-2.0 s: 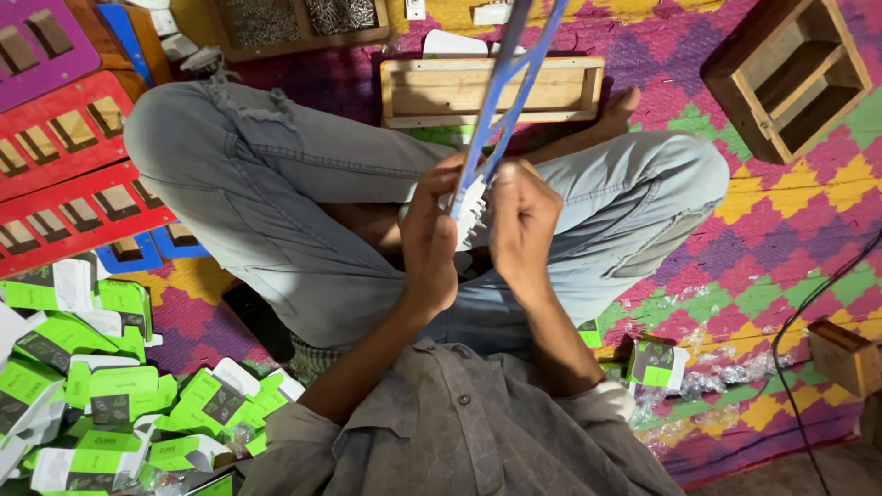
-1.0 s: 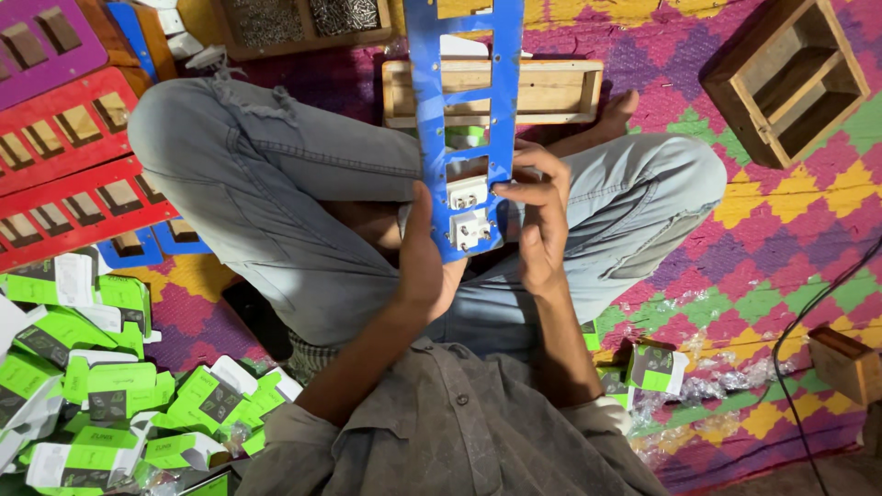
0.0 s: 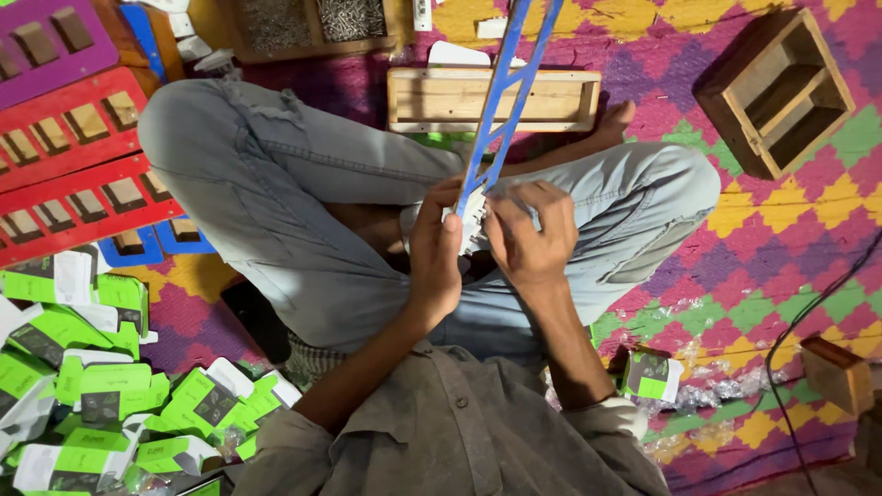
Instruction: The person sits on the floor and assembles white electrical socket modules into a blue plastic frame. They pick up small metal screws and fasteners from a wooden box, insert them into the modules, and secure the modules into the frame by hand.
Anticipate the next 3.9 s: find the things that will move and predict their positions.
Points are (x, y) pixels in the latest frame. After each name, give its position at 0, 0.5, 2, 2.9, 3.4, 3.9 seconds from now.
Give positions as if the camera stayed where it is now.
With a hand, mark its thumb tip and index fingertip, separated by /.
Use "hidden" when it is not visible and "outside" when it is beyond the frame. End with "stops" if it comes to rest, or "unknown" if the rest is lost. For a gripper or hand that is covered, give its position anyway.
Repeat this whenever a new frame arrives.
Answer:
blue plastic frame with white sockets: (509, 83) (522, 84) (419, 101) (417, 96) (435, 72) (436, 98)
left hand: (452, 218)/(471, 200) (458, 220)/(465, 196) (388, 192)/(430, 176) (383, 188)/(432, 170) (412, 207)/(417, 172) (423, 196)/(390, 153)
right hand: (491, 206)/(501, 198) (484, 203)/(487, 197) (472, 224)/(456, 194) (467, 233)/(458, 185) (460, 230)/(451, 185) (449, 210)/(453, 166)

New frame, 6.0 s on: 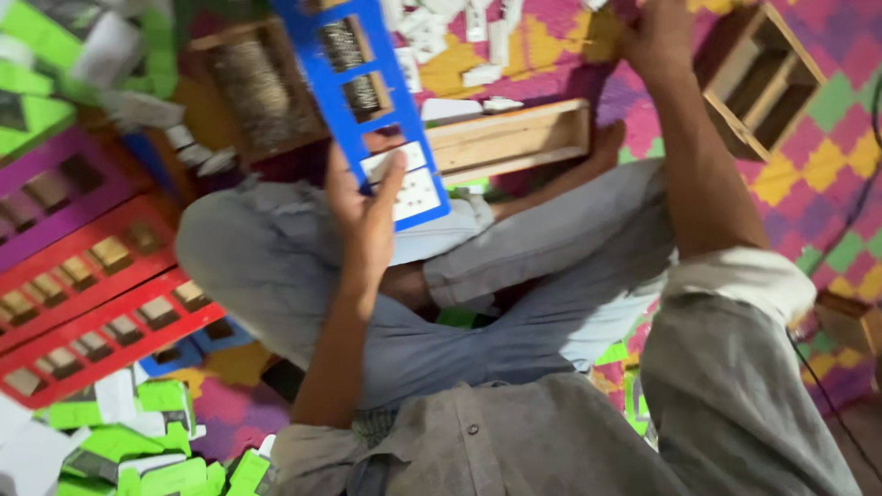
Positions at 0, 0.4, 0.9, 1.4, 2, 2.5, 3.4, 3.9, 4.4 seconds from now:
blue plastic frame with white sockets: (356, 72) (389, 79) (396, 89) (404, 90) (410, 93) (463, 238) (440, 197) (437, 178) (447, 185)
left hand: (402, 159)/(381, 142) (426, 162)/(402, 149) (433, 170)/(407, 159) (435, 172)/(411, 154) (495, 268)/(498, 183) (513, 319)/(544, 265) (388, 140)/(448, 127) (388, 126)/(440, 119) (396, 124)/(457, 115)
right hand: (608, 5)/(621, 1) (496, 154)/(499, 149) (454, 179)/(455, 170) (454, 170)/(459, 161) (531, 206)/(521, 185) (564, 268)/(547, 252) outside unknown

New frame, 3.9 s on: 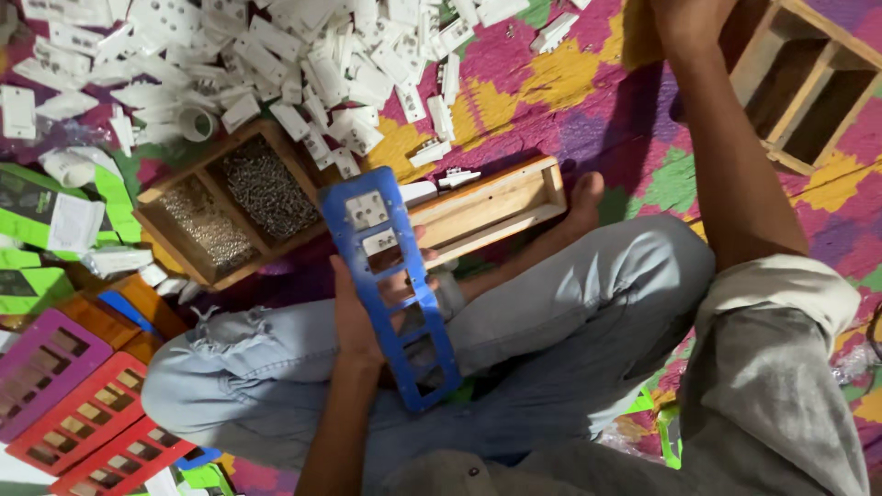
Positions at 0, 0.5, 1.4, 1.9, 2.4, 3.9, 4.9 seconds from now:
blue plastic frame with white sockets: (393, 292) (398, 307) (400, 328) (410, 319) (410, 324) (393, 334) (386, 336)
left hand: (327, 256)/(392, 221) (328, 263)/(398, 228) (334, 287)/(388, 255) (346, 279)/(401, 250) (344, 285)/(400, 255) (314, 299)/(383, 267) (310, 296)/(380, 267)

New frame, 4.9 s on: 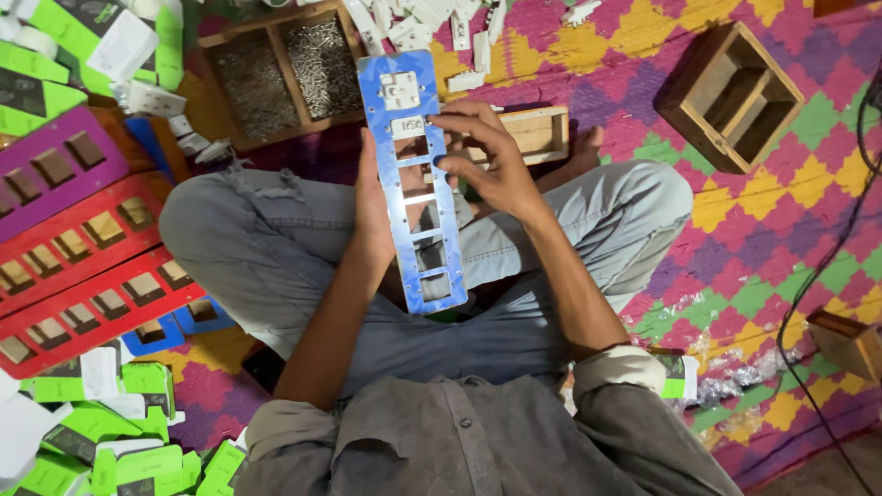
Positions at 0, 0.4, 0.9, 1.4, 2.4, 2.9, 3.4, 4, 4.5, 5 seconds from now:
blue plastic frame with white sockets: (415, 186) (414, 188) (436, 164) (421, 176) (407, 187) (406, 187) (404, 191) (410, 190) (410, 185) (426, 189)
white switch module: (580, 12) (580, 12) (580, 12) (580, 12) (580, 12) (575, 3) outside (469, 143) (442, 147) (416, 155)
left hand: (361, 129)/(425, 121) (356, 131)/(422, 121) (394, 143)/(391, 109) (401, 139)/(388, 127) (377, 134)/(392, 124) (344, 134)/(389, 124) (344, 136)/(387, 125) (354, 129)/(401, 119) (348, 133)/(388, 121) (359, 142)/(399, 124)
right hand: (440, 165)/(435, 124) (436, 166)/(434, 136) (446, 148)/(438, 113) (439, 168)/(427, 126) (440, 165)/(436, 143) (547, 38)/outside outside (474, 146)/(502, 128) (444, 162)/(453, 146) (400, 187)/(418, 168)

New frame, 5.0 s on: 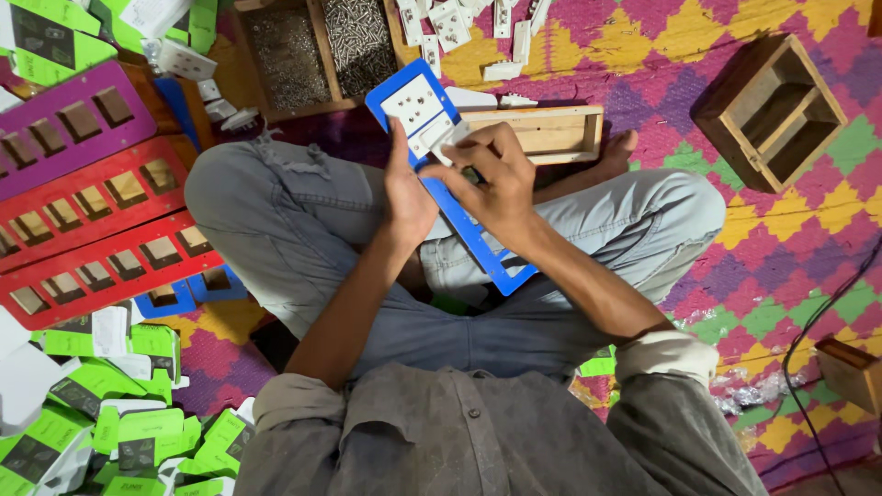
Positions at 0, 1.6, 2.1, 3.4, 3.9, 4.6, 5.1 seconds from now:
left hand: (390, 125)/(432, 110) (445, 146)/(434, 111) (451, 146)/(437, 109) (463, 158)/(450, 118) (463, 160)/(447, 118) (449, 146)/(430, 110) (446, 146)/(427, 112)
right hand: (429, 175)/(450, 158) (600, 32)/(601, 21) (496, 144)/(494, 135) (472, 161)/(485, 149) (473, 163)/(496, 145) (477, 138)/(469, 118) (466, 143)/(464, 116)

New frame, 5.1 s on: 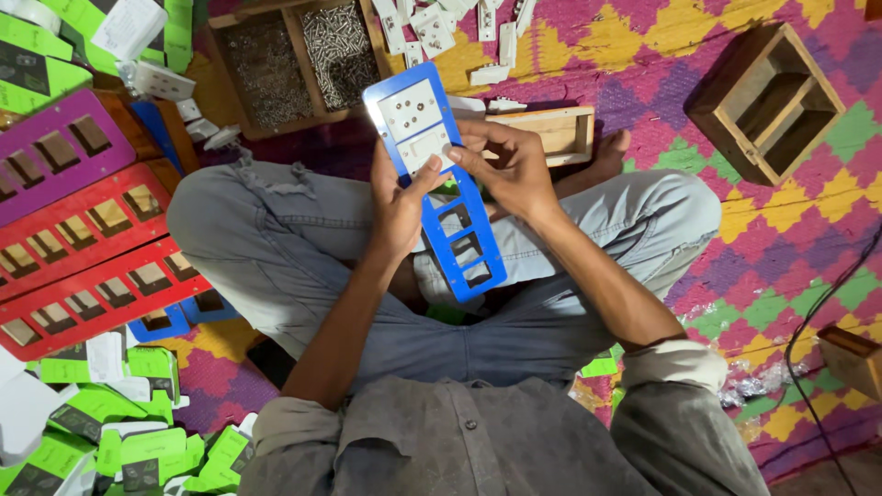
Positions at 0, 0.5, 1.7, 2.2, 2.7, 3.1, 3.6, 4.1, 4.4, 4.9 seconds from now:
white switch module: (429, 156) (424, 152) (407, 155) (410, 154) (417, 157) (420, 154) (419, 147) (430, 153) stops
left hand: (435, 159)/(413, 124) (428, 156)/(405, 121) (412, 154)/(392, 119) (415, 151)/(398, 118) (422, 156)/(408, 124) (422, 154)/(408, 120) (425, 150)/(409, 117) (437, 155)/(418, 120) (437, 154)/(416, 118) (436, 157)/(411, 117)
right hand: (455, 155)/(452, 127) (451, 148)/(459, 127) (548, 81)/(545, 69) (627, 27)/(636, 12) (585, 34)/(586, 25) (574, 33)/outside outside (469, 148)/(469, 142) (456, 157)/(458, 151) (461, 163)/(461, 155)

